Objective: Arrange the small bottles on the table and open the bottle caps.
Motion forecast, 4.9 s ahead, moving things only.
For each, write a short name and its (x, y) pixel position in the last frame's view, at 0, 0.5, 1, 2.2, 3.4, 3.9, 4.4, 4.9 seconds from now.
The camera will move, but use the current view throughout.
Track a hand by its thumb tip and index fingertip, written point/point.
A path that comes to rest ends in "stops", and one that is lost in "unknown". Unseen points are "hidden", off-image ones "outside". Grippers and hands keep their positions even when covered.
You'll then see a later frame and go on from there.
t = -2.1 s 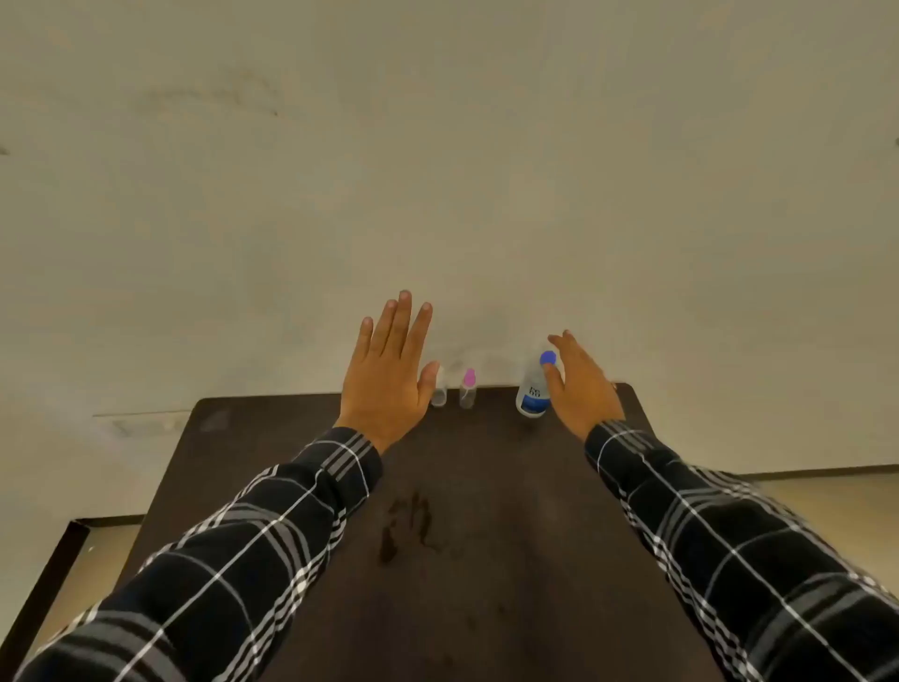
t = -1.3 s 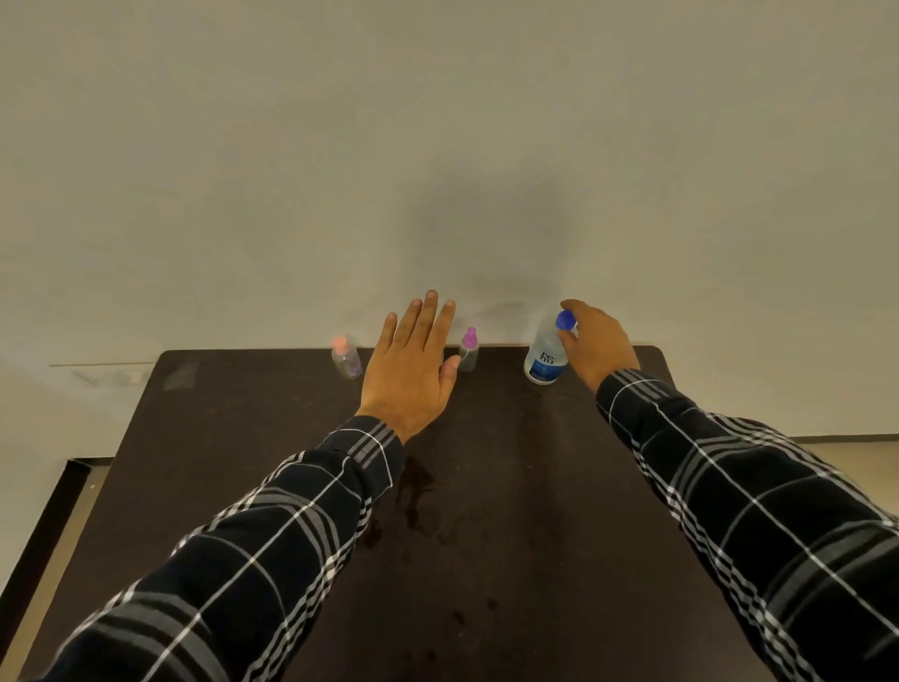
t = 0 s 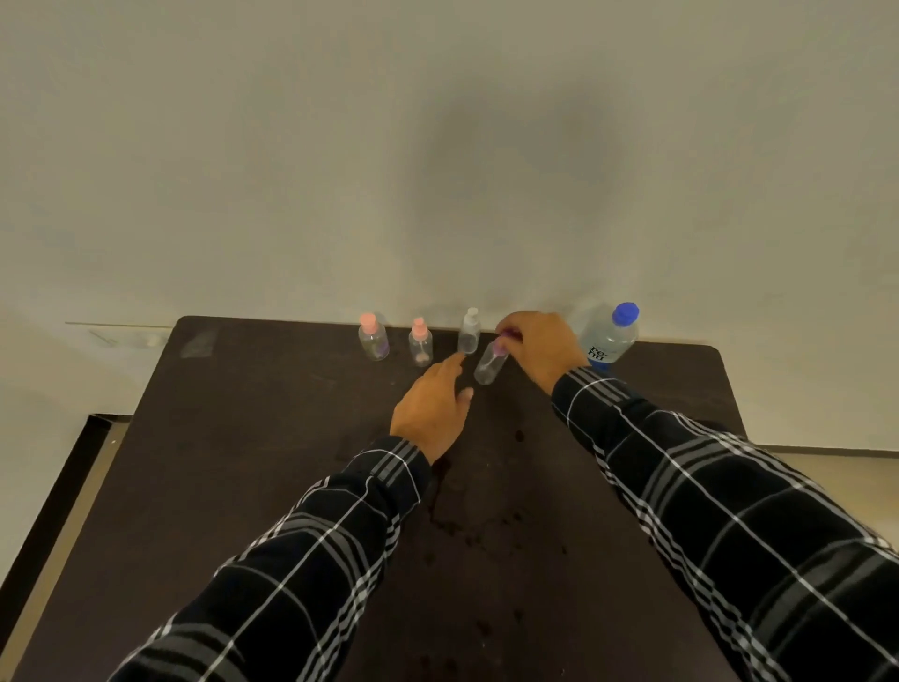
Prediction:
small clear bottle (purple-top type): (489, 366) (470, 395) (472, 394) (482, 391) (465, 393) (464, 404) stops
purple spray cap with tube: (501, 345) (483, 385) (488, 380) (495, 379) (520, 432) (498, 446) stops
small clear bottle (white-top type): (468, 337) (468, 337) (468, 337) (468, 337) (468, 337) (468, 337) (465, 336) (417, 396)
white spray cap with tube: (472, 316) (472, 316) (472, 316) (472, 316) (472, 316) (472, 316) (473, 313) (424, 369)
left hand: (467, 387)/(462, 350) (483, 401)/(474, 379) (486, 398)/(477, 376) (494, 397)/(487, 374) (474, 406)/(465, 379) (455, 431)/(444, 379) (404, 423)/(409, 386) (434, 398)/(417, 368)
right hand: (502, 337)/(502, 331) (484, 380)/(478, 375) (479, 380)/(488, 379) (490, 376)/(485, 369) (509, 435)/(530, 429) (491, 349)/(504, 333) (469, 326)/(472, 311) (416, 391)/(422, 362)

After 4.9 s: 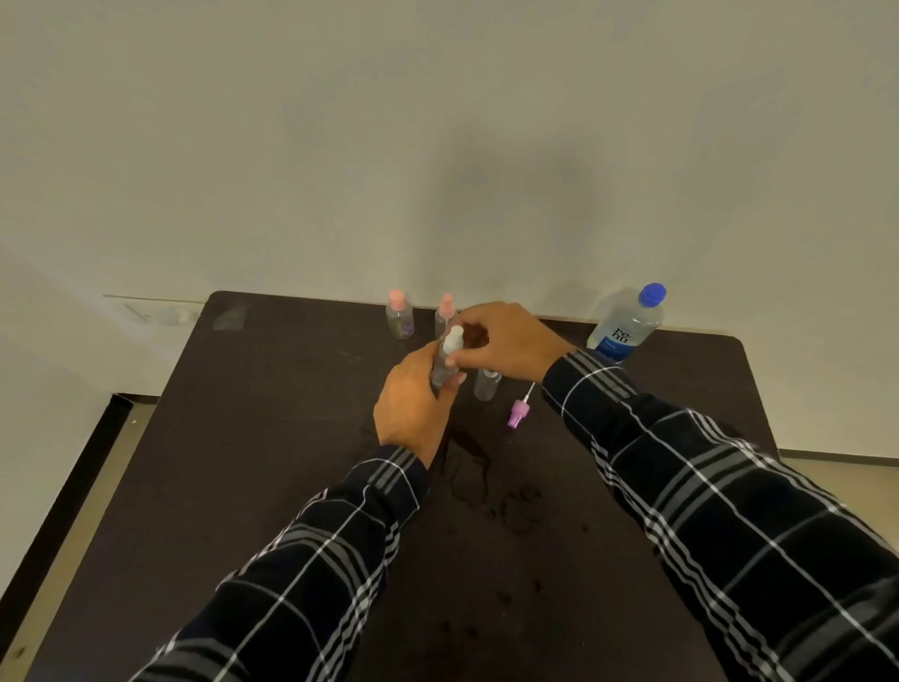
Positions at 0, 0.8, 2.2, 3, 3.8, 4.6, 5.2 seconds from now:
large clear bottle with blue label: (625, 326) (625, 326) (625, 326) (625, 326) (603, 359) (593, 370) (591, 375)
blue bottle cap: (652, 294) (652, 294) (652, 294) (652, 294) (626, 324) (614, 341) (570, 439)
small clear bottle (white-top type): (444, 368) (448, 406) (450, 391) stops
white spray cap with tube: (454, 339) (461, 384) (574, 411) (530, 430) hidden hidden hidden
left hand: (460, 370)/(445, 341) (459, 406)/(451, 379) (456, 405)/(450, 374) (430, 408)/(410, 360) (583, 390)/(566, 342) (606, 387)/(579, 341) (548, 443)/(548, 398)
right hand: (445, 361)/(450, 336) (448, 387)/(465, 382) (560, 410)/(574, 406) (655, 279)/(682, 261) (620, 335)/(621, 316) (601, 347)/(608, 337) (564, 448)/(566, 425)

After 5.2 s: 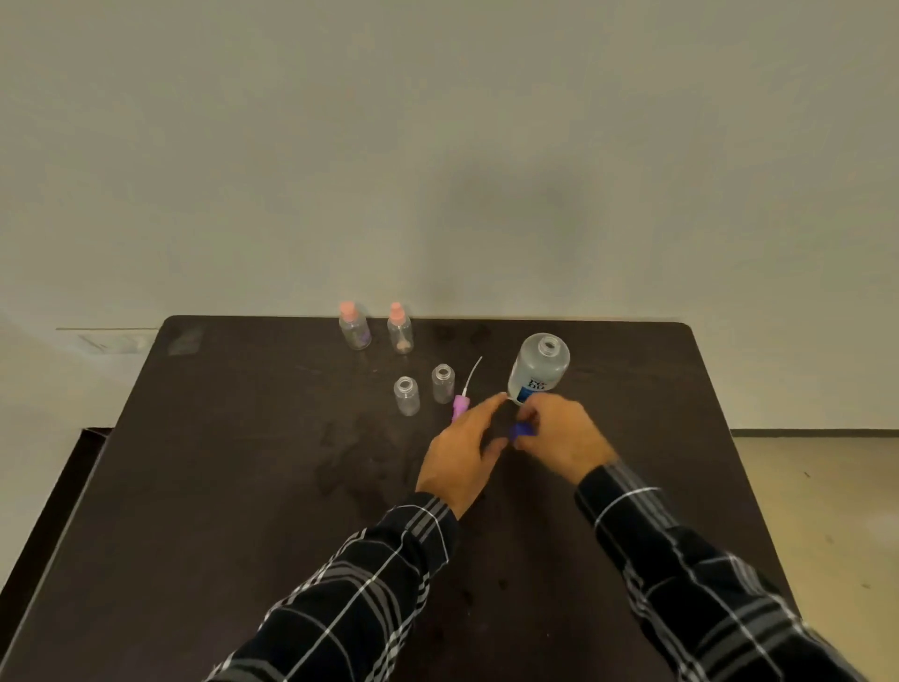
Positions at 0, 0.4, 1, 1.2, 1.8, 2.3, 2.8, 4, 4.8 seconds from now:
blue bottle cap: (521, 432) (500, 443) (497, 421) stops
white spray cap with tube: hidden (462, 442) (458, 420) stops
small clear bottle (pink-sprayer type): (400, 335) (400, 335) (400, 335) (400, 335) (398, 328) (348, 405) (370, 441) (390, 434) (388, 428)
pink spray cap with tube: (398, 312) (398, 312) (398, 312) (398, 312) (397, 310) (354, 385) (379, 422) (388, 420) (405, 400)
left hand: (501, 438)/(499, 394) (465, 467)/(463, 464) (394, 433)/(400, 422) (342, 377)/(341, 358) (404, 328)/(396, 306) (365, 404)/(355, 376) (388, 446)/(383, 419) (393, 449)/(378, 413) (399, 442)/(379, 409)
right hand: (515, 441)/(517, 418) (492, 450)/(497, 428) (499, 435)/(502, 407) (495, 424)/(499, 407) (467, 326)/(454, 317) (364, 434)/(364, 428) (369, 418)/(385, 421) (379, 432)/(397, 390) (405, 411)/(401, 390)

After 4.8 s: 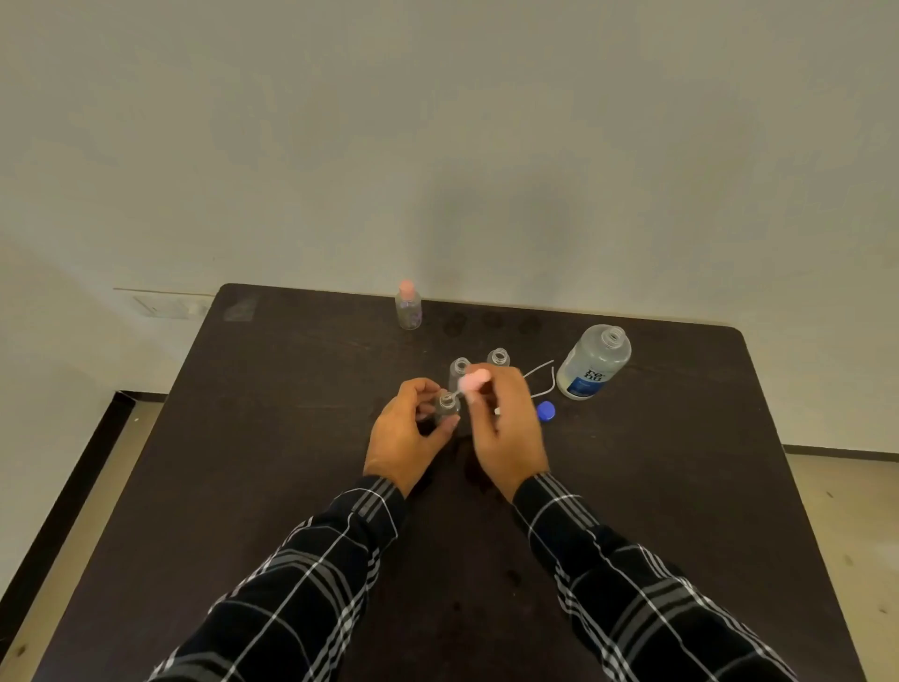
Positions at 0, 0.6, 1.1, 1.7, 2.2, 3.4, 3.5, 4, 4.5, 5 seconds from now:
small clear bottle (pink-sprayer type): (445, 408) (429, 381) stops
pink spray cap with tube: (473, 380) (515, 429) (505, 441) stops
small wider clear bottle: (409, 311) (409, 311) (409, 311) (411, 308) (388, 343) (404, 432) stops
pink round screw cap: (407, 290) (407, 290) (407, 290) (409, 289) (382, 330) (409, 414) (409, 412) (414, 407) stops
left hand: (456, 423)/(438, 388) (440, 392)/(421, 352) (422, 383)/(405, 347) (415, 310)/(410, 281) (391, 342)/(384, 317) (414, 434)/(402, 382) (417, 439)/(399, 380) (417, 437)/(402, 396) (416, 434)/(411, 403) (417, 435)/(411, 404)
right hand: (471, 391)/(469, 370) (507, 434)/(518, 421) (500, 441)/(520, 419) (518, 414)/(519, 406) (492, 415)/(491, 408) (402, 411)/(410, 407) (402, 410)/(412, 406) (412, 409)/(414, 400) (408, 406)/(422, 401) (412, 406)/(418, 395)

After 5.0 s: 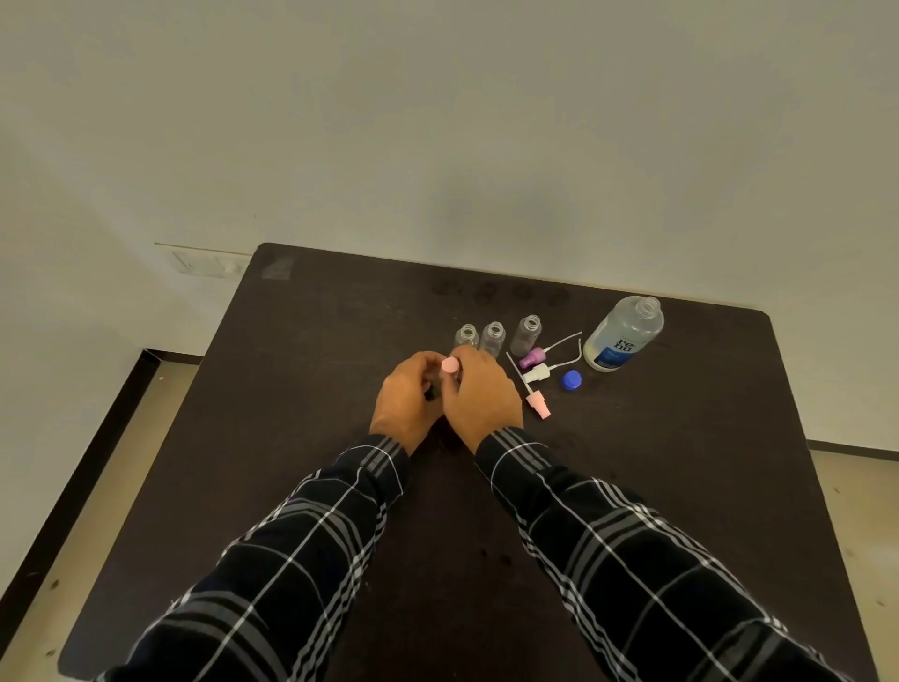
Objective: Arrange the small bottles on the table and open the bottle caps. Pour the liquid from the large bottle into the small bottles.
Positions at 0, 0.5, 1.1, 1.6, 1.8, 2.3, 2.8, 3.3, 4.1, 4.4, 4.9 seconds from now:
large clear bottle with blue label: (624, 333) (624, 333) (624, 333) (624, 333) (624, 333) (624, 333) (624, 333) (624, 333) (625, 331) (626, 331) (613, 315)
small clear bottle (purple-top type): (525, 335) (525, 335) (525, 335) (525, 335) (525, 335) (525, 335) (537, 333) (540, 345) (557, 337) (558, 334) (570, 315)
small wider clear bottle: (437, 385) (438, 385) (448, 379) (430, 349) stops
pink round screw cap: (449, 366) (451, 366) (465, 360) (493, 394) (498, 390) (498, 390) hidden hidden hidden hidden hidden
left hand: (448, 394)/(445, 364) (449, 391)/(447, 361) (454, 390)/(447, 357) (441, 361)/(427, 328) (441, 367)/(418, 322) (463, 330)/(432, 291) (517, 347)/(524, 312) (545, 353)/(529, 331) (564, 352)/(548, 316) (563, 348)/(553, 311) (574, 331)/(569, 291)
right hand: (447, 365)/(453, 355) (438, 365)/(464, 350) (470, 375)/(466, 349) (497, 400)/(504, 383) (496, 401)/(511, 376) (532, 342)/(552, 312) (534, 338)/(546, 316) (570, 348)/(577, 335) (595, 348)/(646, 313) (601, 342)/(640, 308) (593, 335)/(622, 290)

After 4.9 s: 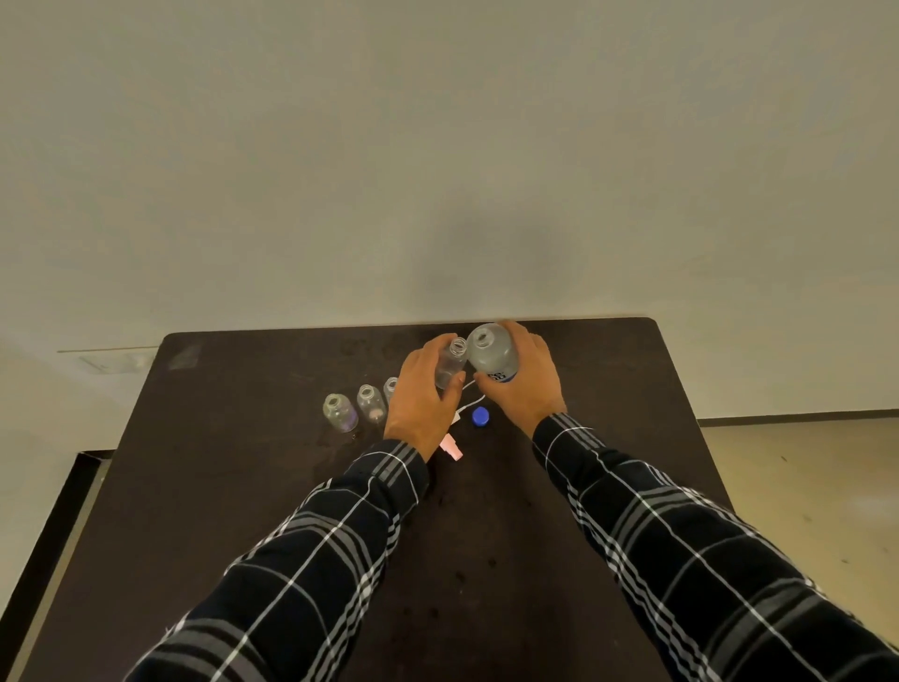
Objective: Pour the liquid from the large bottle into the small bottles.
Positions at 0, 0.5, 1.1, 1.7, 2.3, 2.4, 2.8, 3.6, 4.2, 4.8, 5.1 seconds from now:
large clear bottle with blue label: (493, 353) (486, 345) (486, 342) (488, 336) (492, 336) stops
small clear bottle (purple-top type): (451, 361) (439, 360) (436, 365) (432, 367) (430, 369) stops
left hand: (457, 375)/(448, 339) (446, 373)/(435, 336) (443, 379)/(431, 344) (438, 379)/(427, 344) (435, 382)/(423, 346) stops
right hand: (477, 376)/(496, 329) (473, 372)/(486, 318) (480, 369)/(482, 318) (478, 367)/(475, 314) (485, 369)/(473, 315) (486, 369)/(473, 316) stops

